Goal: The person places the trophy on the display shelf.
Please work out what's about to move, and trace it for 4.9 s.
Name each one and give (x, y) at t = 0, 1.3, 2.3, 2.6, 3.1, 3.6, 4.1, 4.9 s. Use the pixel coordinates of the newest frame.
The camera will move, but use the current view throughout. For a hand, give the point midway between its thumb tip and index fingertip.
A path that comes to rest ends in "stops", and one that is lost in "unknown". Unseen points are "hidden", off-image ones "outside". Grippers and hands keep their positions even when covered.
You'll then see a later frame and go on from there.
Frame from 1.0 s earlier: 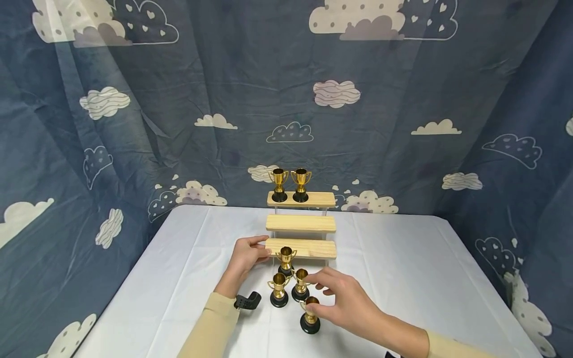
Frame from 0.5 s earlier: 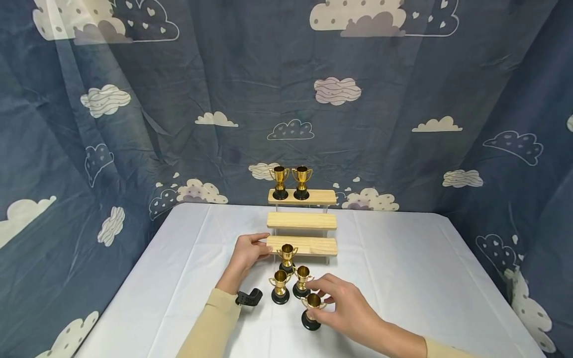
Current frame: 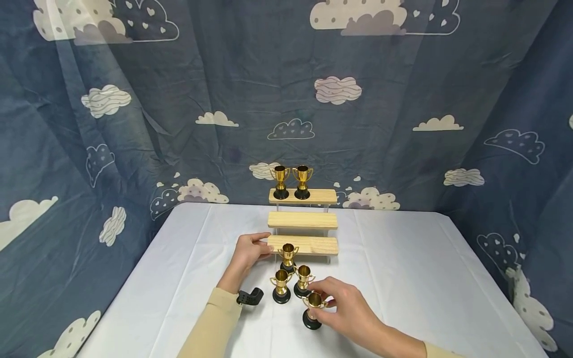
small gold trophy with black base: (313, 311) (313, 311) (318, 301) (321, 296) (328, 282) (330, 273) (333, 259) (341, 241)
right hand: (316, 298) (317, 301) (324, 291) (327, 286) (335, 272) (337, 262) (341, 249) (347, 230)

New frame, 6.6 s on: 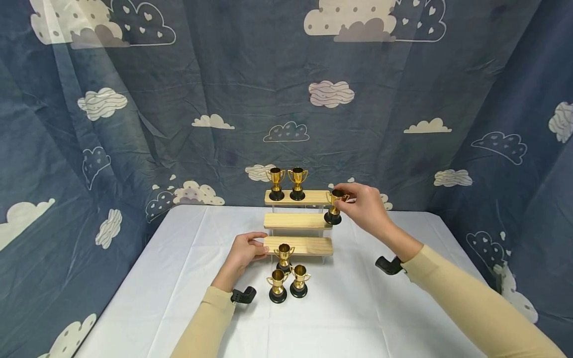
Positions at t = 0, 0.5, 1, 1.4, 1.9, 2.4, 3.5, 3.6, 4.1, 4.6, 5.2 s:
small gold trophy with black base: (335, 207) (334, 197) (330, 189) (327, 187) (323, 185) (319, 183) stops
right hand: (341, 196) (340, 185) (337, 179) (333, 177) (328, 174) (325, 172) (323, 172) (324, 172) (327, 168) (332, 169) (342, 177)

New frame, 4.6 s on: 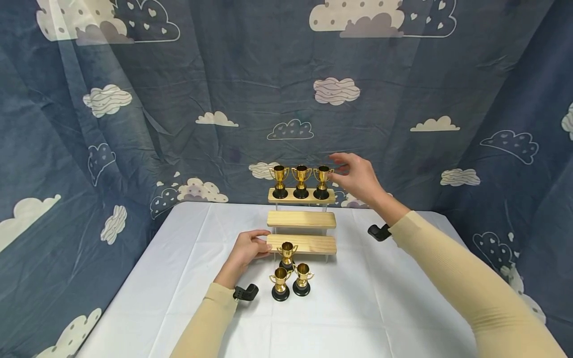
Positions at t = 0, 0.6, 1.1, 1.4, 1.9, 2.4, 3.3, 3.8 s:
right hand: (336, 167) (347, 175) (347, 185) (343, 194) (336, 203) (329, 216) (317, 242) (312, 256)

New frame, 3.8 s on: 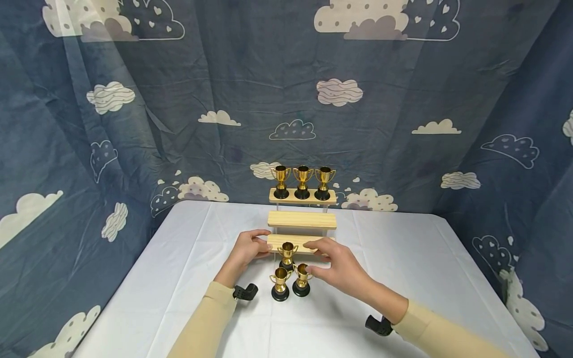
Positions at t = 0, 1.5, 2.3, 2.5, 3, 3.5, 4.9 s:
small gold trophy with black base: (302, 279) (302, 280) (302, 280) (303, 280) (305, 278) (308, 276) (312, 263)
right hand: (313, 256) (306, 271) (306, 270) (306, 270) (309, 268) (312, 266) (319, 250)

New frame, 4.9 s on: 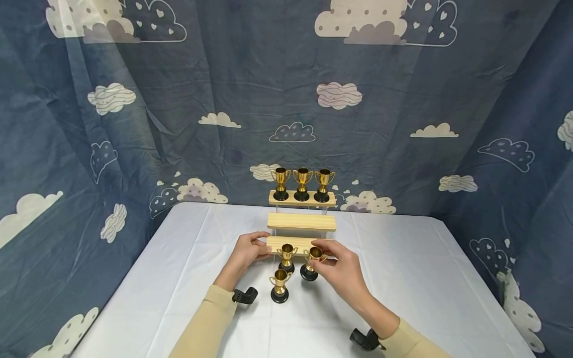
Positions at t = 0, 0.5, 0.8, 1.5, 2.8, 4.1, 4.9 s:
small gold trophy with black base: (312, 265) (312, 258) (312, 256) (308, 246) (303, 223) (294, 212) (292, 210)
right hand: (319, 252) (318, 246) (318, 243) (315, 233) (309, 211) (299, 200) (298, 199)

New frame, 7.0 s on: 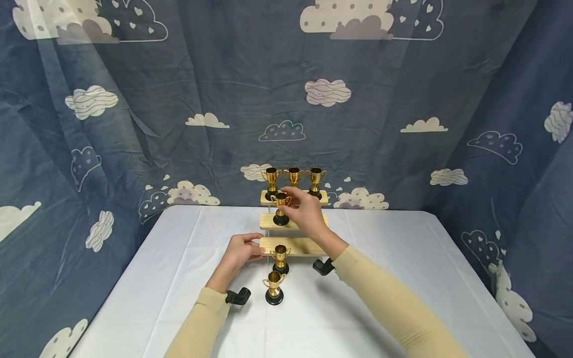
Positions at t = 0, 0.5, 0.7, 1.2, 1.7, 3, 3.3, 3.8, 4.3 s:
right hand: (288, 198) (294, 195) (296, 195) (303, 200) (302, 210) (296, 236) (294, 241) (288, 247) (286, 250)

